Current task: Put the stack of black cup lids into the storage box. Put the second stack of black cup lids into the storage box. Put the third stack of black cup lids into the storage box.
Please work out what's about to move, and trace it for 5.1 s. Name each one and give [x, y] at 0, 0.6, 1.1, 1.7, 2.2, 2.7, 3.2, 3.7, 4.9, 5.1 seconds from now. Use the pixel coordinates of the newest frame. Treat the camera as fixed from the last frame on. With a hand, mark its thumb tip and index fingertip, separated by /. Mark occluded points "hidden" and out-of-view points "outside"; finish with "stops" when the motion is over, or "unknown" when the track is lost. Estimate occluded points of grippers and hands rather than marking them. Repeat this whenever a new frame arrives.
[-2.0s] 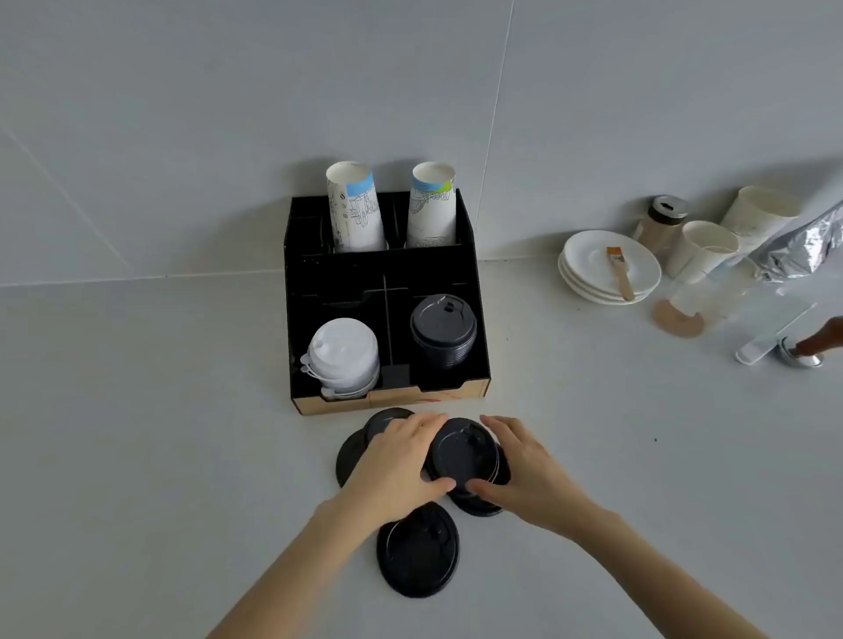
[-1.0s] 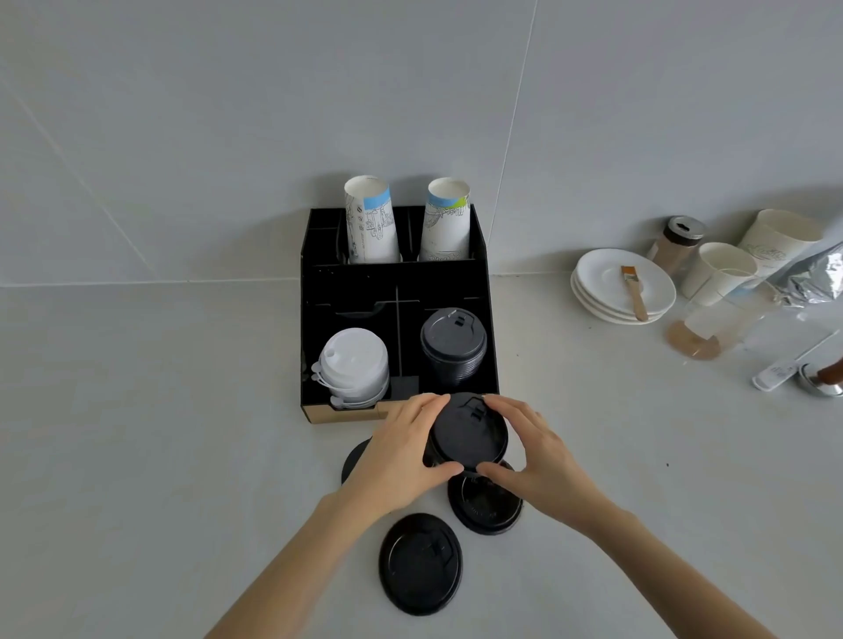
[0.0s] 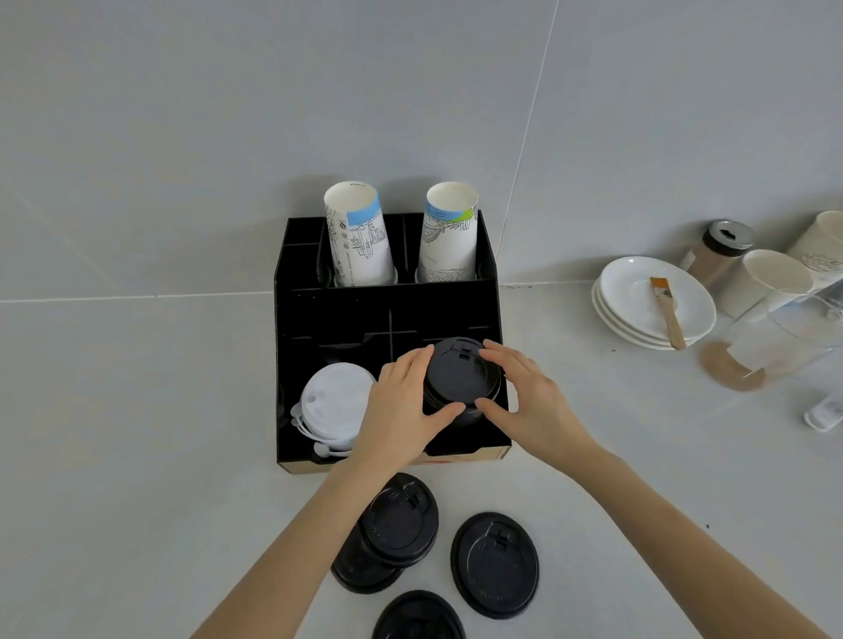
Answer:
black plastic cup lid: [495, 564] [495, 564] [495, 564] [494, 556] [495, 546] [487, 462] [463, 372] [457, 372] [459, 379] [459, 379]
left hand: [463, 397]/[433, 335] [455, 396]/[431, 337] [448, 448]/[434, 387] [486, 591]/[484, 500] [491, 584]/[485, 493] [476, 490]/[464, 407] [445, 391]/[448, 347] [442, 395]/[443, 348] [400, 465]/[403, 420] [392, 511]/[392, 455]
right hand: [477, 395]/[475, 344] [467, 396]/[475, 349] [500, 450]/[506, 392] [507, 599]/[522, 516] [509, 590]/[521, 507] [500, 500]/[510, 421] [471, 402]/[482, 349] [461, 400]/[474, 352] [446, 478]/[452, 426] [412, 544]/[431, 466]

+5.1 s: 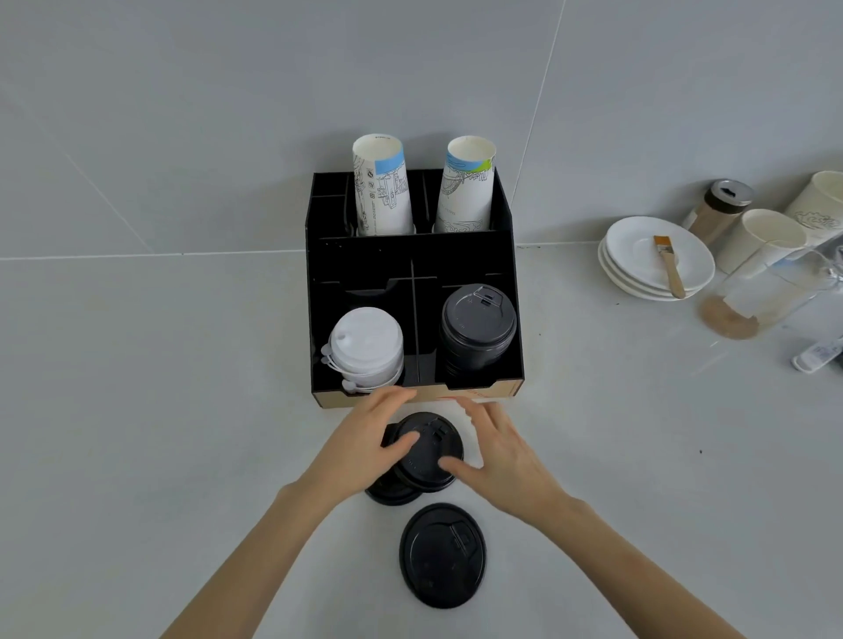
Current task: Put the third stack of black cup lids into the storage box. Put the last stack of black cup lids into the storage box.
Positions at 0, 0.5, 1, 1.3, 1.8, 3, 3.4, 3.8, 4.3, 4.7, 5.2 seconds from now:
black plastic cup lid: [427, 451] [424, 448] [442, 420] [464, 375] [479, 314] stops
black plastic cup lid: [393, 474] [393, 474] [393, 474] [393, 474] [393, 474] [393, 474] [393, 474] [393, 474] [392, 468] [392, 466] [408, 447]
left hand: [420, 429]/[417, 384] [424, 466]/[412, 406] [434, 439]/[425, 376] [451, 400]/[443, 340] [473, 332]/[461, 279] [465, 329]/[457, 283] [441, 345]/[435, 302] [398, 404]/[398, 363] [383, 485]/[376, 427] [380, 485]/[377, 428] [396, 465]/[387, 407]
right hand: [438, 456]/[453, 393] [428, 474]/[446, 412] [454, 444]/[461, 386] [477, 402]/[482, 347] [491, 337]/[501, 292] [491, 339]/[500, 293] [499, 336]/[504, 291] [450, 416]/[446, 376] [407, 490]/[402, 434] [410, 481]/[403, 430] [426, 463]/[421, 415]

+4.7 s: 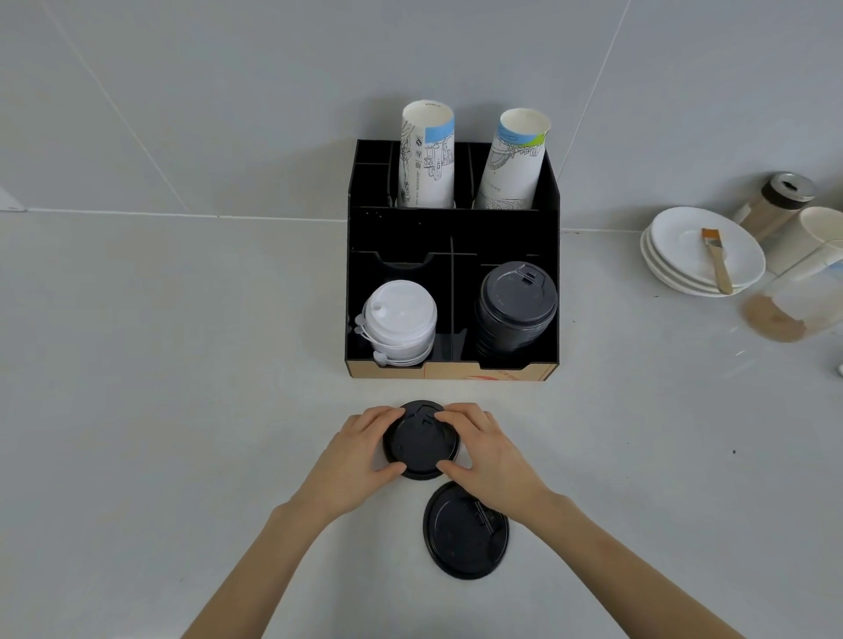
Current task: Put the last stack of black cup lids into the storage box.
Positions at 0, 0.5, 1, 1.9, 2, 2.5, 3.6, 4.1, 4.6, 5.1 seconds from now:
black plastic cup lid: [420, 439] [439, 420] [493, 342] [519, 288] stops
black plastic cup lid: [465, 530] [465, 530] [465, 530] [465, 530] [465, 530] [465, 530] [465, 530] [466, 527] [466, 519] [475, 431]
left hand: [408, 455]/[407, 400] [427, 437]/[421, 380] [473, 361]/[470, 306] [506, 308]/[498, 259] [510, 310]/[500, 261] [515, 310]/[503, 262] [463, 467]/[458, 411] [459, 562]/[459, 477] [457, 550]/[457, 473] [470, 459]/[460, 383]
right hand: [438, 455]/[433, 405] [457, 437]/[454, 390] [511, 369]/[512, 321] [537, 307]/[537, 273] [536, 308]/[538, 273] [538, 313]/[543, 277] [502, 471]/[508, 419] [481, 562]/[482, 493] [489, 552]/[482, 488] [502, 462]/[499, 404]

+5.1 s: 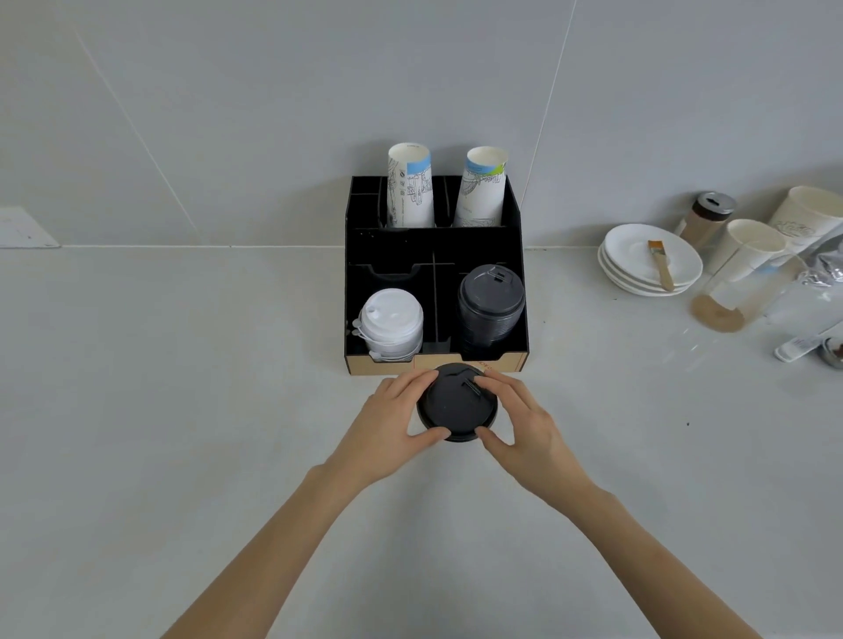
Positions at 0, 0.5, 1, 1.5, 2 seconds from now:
black plastic cup lid: [457, 402] [476, 328] [494, 278] [490, 289] [490, 291]
left hand: [452, 418]/[441, 357] [474, 340]/[458, 292] [493, 289]/[476, 251] [488, 302]/[472, 265] [487, 305]/[472, 269]
right hand: [478, 421]/[474, 373] [493, 346]/[488, 309] [513, 291]/[507, 259] [507, 304]/[501, 277] [504, 305]/[499, 284]

